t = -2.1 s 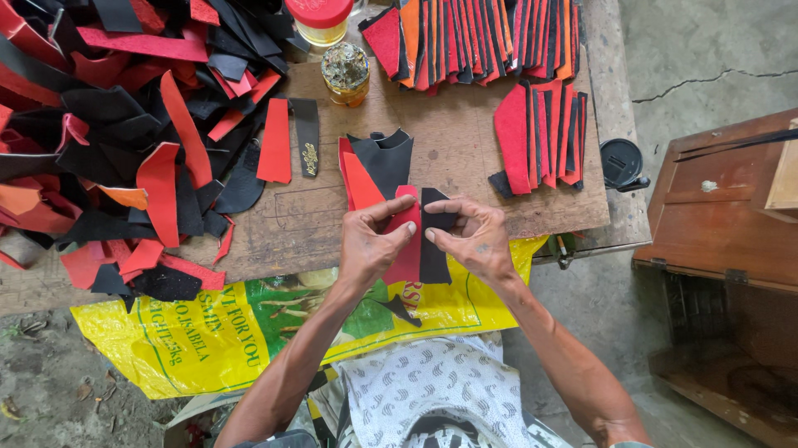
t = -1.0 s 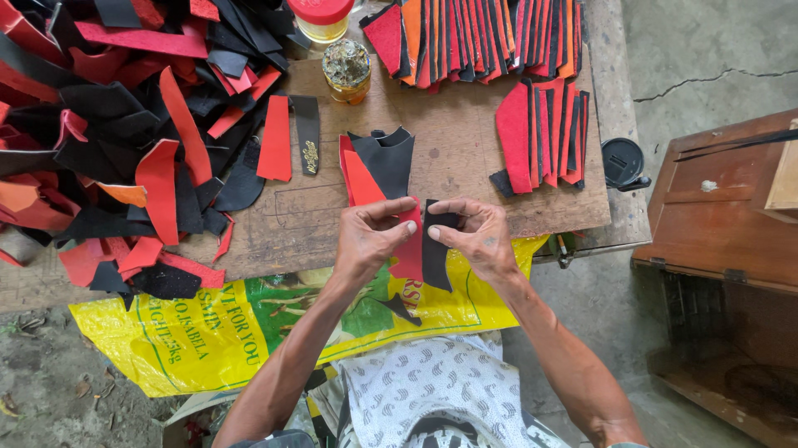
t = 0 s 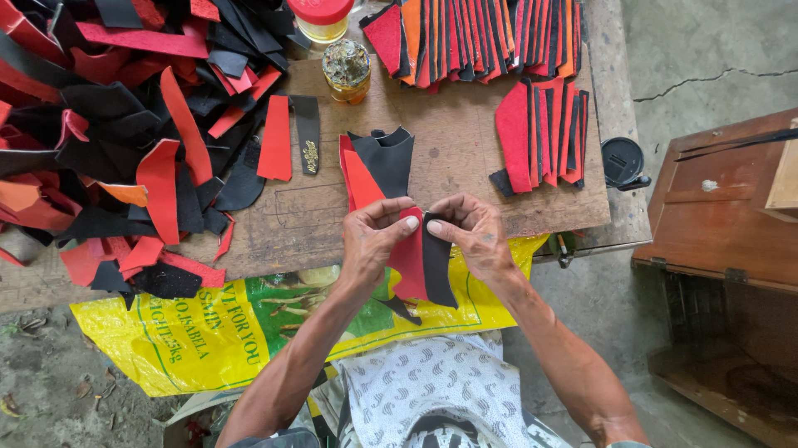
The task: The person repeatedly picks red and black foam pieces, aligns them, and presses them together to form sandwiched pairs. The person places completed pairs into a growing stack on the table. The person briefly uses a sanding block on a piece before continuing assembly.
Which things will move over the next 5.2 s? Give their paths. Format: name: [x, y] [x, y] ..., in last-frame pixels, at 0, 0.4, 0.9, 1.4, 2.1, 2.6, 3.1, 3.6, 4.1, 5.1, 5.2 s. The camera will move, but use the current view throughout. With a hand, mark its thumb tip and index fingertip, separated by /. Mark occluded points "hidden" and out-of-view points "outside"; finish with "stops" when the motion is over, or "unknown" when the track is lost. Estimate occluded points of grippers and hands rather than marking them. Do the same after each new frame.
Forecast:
crimson foam piece with notched edge: [408, 255] [407, 261] [415, 249] [414, 252] [408, 250] [379, 280] [300, 252] [284, 240] stops
black foam piece: [438, 261] [436, 266] [441, 251] [440, 255] [439, 245] [394, 247] [323, 251] [309, 218] stops
orange-red and black joined foam pair: [374, 169] [374, 169] [374, 169] [374, 169] [374, 169] [374, 169] [375, 184] [480, 162] [442, 177] [453, 164] [448, 165]
crimson and black joined foam pair: hidden hidden hidden hidden hidden hidden hidden [384, 187] [379, 179] [400, 218] [410, 223]
left hand: [414, 222]/[411, 202] [415, 221]/[411, 202] [416, 220]/[413, 205] [417, 221]/[414, 207] [407, 207]/[397, 185] [368, 239]/[357, 218] [314, 198]/[292, 168] [383, 175]/[354, 139] [378, 196]/[355, 170] [385, 196]/[376, 176] [390, 200]/[384, 182]
right hand: [432, 228]/[435, 211] [432, 225]/[436, 210] [435, 220]/[437, 209] [436, 222]/[438, 213] [427, 237]/[415, 226] [396, 275]/[393, 269] [398, 199]/[401, 149] [490, 183]/[507, 151] [447, 202]/[456, 177] [477, 181]/[478, 153] [474, 176]/[471, 150]

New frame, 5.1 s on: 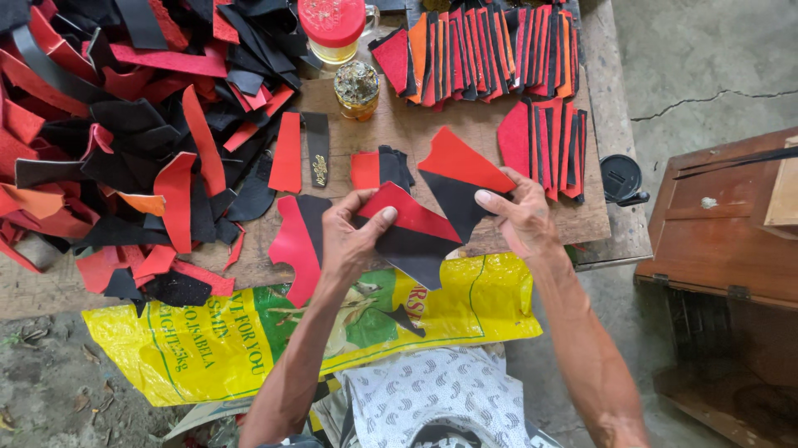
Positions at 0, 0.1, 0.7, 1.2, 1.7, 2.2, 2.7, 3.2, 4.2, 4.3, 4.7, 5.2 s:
orange-red and black joined foam pair: [461, 180] [456, 181] [449, 176] [437, 130] [433, 134] [462, 203] [467, 214] [449, 227] [433, 236] [432, 236] [419, 237] [378, 245]
crimson and black joined foam pair: [409, 231] [419, 236] [430, 238] [426, 196] [425, 194] [400, 219] [405, 207] [393, 183] [428, 183] [428, 183] [425, 175] [382, 168]
left hand: [395, 210]/[387, 191] [400, 214]/[395, 197] [403, 223]/[387, 200] [368, 181]/[375, 159] [400, 175]/[375, 154] [426, 198]/[409, 166] [424, 189]/[428, 144] [417, 161]/[424, 125] [467, 169]/[475, 157] [466, 166]/[475, 155] [433, 139]/[447, 85] outside
right hand: [483, 198]/[484, 171] [481, 193]/[478, 169] [470, 178]/[457, 158] [467, 115]/[460, 103] [469, 116]/[462, 103] [462, 222]/[468, 197] [464, 216]/[464, 190] [462, 215]/[473, 195] [458, 214]/[454, 191] [458, 213]/[453, 194] [449, 198]/[448, 189] [416, 191]/[408, 179]

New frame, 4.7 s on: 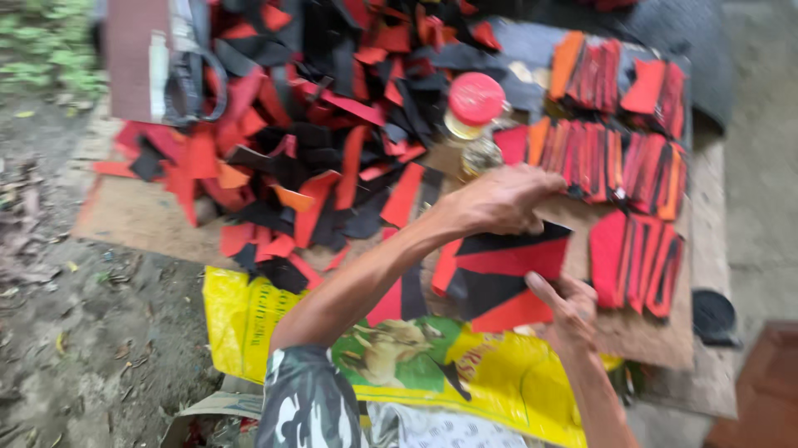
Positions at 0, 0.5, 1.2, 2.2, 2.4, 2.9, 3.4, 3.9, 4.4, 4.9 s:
orange-red and black joined foam pair: [501, 301] [478, 293] [366, 210] [478, 252] [483, 258] [498, 254] [492, 264] [511, 254] [533, 242] [526, 248]
crimson and black joined foam pair: [514, 253] [481, 235] [354, 138] [475, 192] [490, 199] [488, 189] [500, 200] [418, 113] [460, 272] [458, 275]
brown rectangular sanding board: [140, 56] [133, 44] outside [451, 207] [474, 217] [490, 216] [501, 227] [516, 212] [531, 205] [530, 206]
left hand: [537, 223]/[563, 185] [115, 87]/[70, 88] outside [446, 202]/[446, 183] [456, 208]/[457, 191] [456, 199]/[455, 183] [460, 180]/[453, 161] [382, 119]/[370, 93] [485, 257]/[497, 233] [483, 262]/[493, 243]
right hand: [531, 280]/[531, 272] [506, 263]/[500, 251] [389, 170]/[388, 160] [507, 247]/[527, 204] [517, 246]/[554, 220] [537, 277]/[555, 258] [506, 268]/[520, 259] [539, 261]/[537, 255] [539, 258]/[538, 249] [532, 262]/[536, 251]

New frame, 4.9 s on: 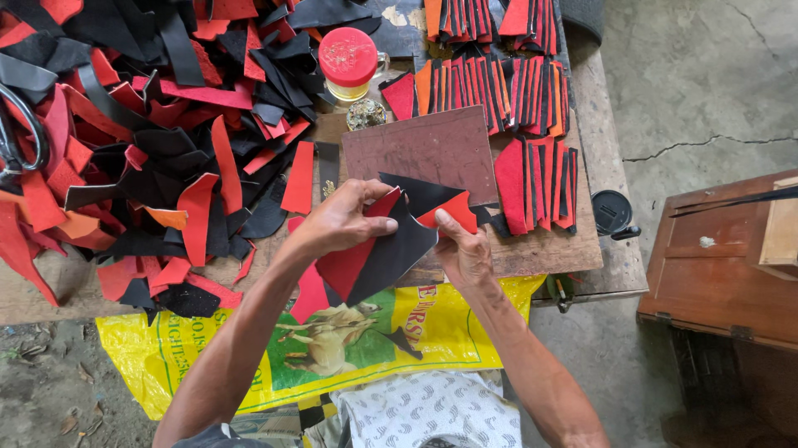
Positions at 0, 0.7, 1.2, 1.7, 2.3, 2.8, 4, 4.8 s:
orange-red and black joined foam pair: [436, 203] [415, 237] [414, 238] [418, 237] [419, 234] [423, 235] stops
crimson and black joined foam pair: [374, 249] [406, 178] [414, 177] [414, 175] [416, 170] [417, 171] [424, 165] [430, 164]
brown rectangular sanding board: [421, 162] [406, 201] [408, 200] [415, 196] [419, 190] stops
left hand: [394, 229]/[401, 207] [397, 156]/[390, 145] [409, 162]/[403, 152] [378, 169]/[369, 153] [376, 165]/[370, 164] [377, 175]/[367, 170] [404, 200]/[386, 168] [410, 188]/[403, 164]
right hand: [445, 216]/[446, 203] [429, 228]/[436, 219] [431, 215]/[441, 210] [443, 213]/[453, 207] [443, 211]/[454, 203] [450, 207]/[455, 202] [443, 207]/[446, 194] [442, 205]/[449, 194]

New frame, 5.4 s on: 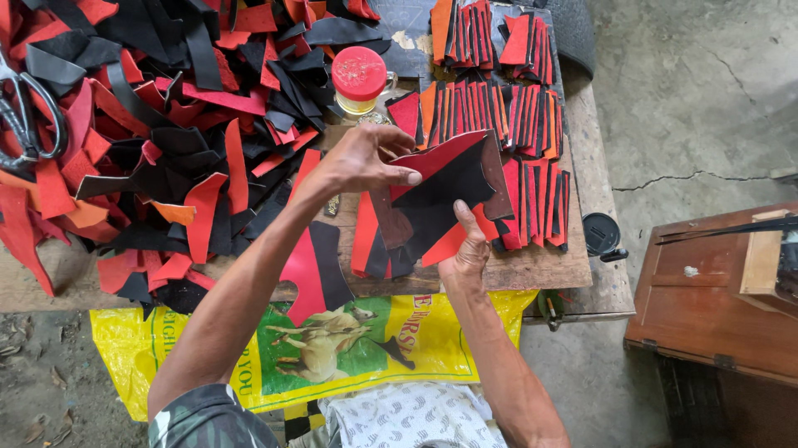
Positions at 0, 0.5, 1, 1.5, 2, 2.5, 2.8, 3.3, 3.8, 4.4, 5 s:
orange-red and black joined foam pair: [439, 233] [442, 229] [454, 225] [463, 233] [474, 213] [453, 196] [423, 206] [384, 254] stops
crimson and black joined foam pair: [441, 171] [441, 163] [448, 163] [450, 167] [421, 176] [418, 221] [398, 209] [375, 197] [369, 218] [377, 231] [385, 244]
brown rectangular sanding board: [439, 189] [440, 182] [444, 182] [443, 186] [467, 173] [465, 170] [453, 177] [487, 192] [508, 198] [399, 218] [44, 58]
left hand: [411, 171]/[410, 147] [413, 156]/[411, 139] [415, 151]/[416, 138] [420, 171]/[413, 145] [400, 194]/[391, 163] [426, 239]/[405, 224] [411, 218]/[388, 206] [370, 212]/[364, 186] [357, 226]/[357, 208] [374, 278]/[370, 253] [49, 102]/[46, 108]
right hand: [458, 205]/[469, 201] [462, 198]/[464, 187] [468, 198]/[466, 190] [463, 205]/[470, 199] [478, 205]/[486, 202] [479, 211]/[477, 199] [460, 239]/[463, 209] [496, 237]/[509, 222] [519, 238]/[530, 222] [430, 254]/[425, 238] [432, 266]/[426, 248]

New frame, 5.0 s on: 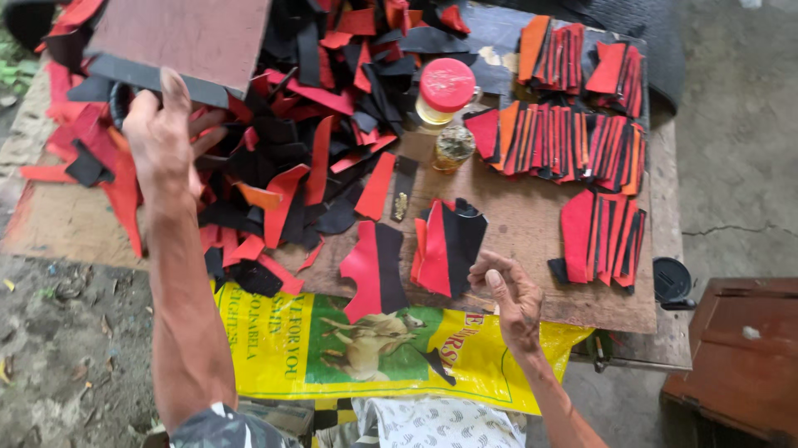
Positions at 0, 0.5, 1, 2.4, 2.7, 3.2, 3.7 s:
crimson foam piece with notched edge: [362, 270] [362, 270] [376, 252] [464, 232] stops
black foam piece: [390, 268] [390, 268] [397, 261] [453, 249] stops
loose red and black foam pieces: [575, 234] [575, 234] [575, 234] [581, 223] [579, 223] [578, 198] [510, 271]
left hand: [184, 78]/[177, 82] [425, 258]/[419, 236] [381, 272]/[352, 245] [557, 284]/[588, 253] [556, 272]/[578, 257] [549, 200]/[561, 185] [501, 250]/[507, 248]
right hand: [493, 278]/[488, 258] [469, 250]/[476, 241] [463, 267]/[472, 240] [603, 275]/[607, 243] [597, 276]/[604, 246] [582, 270]/[578, 253] [523, 286]/[532, 265]

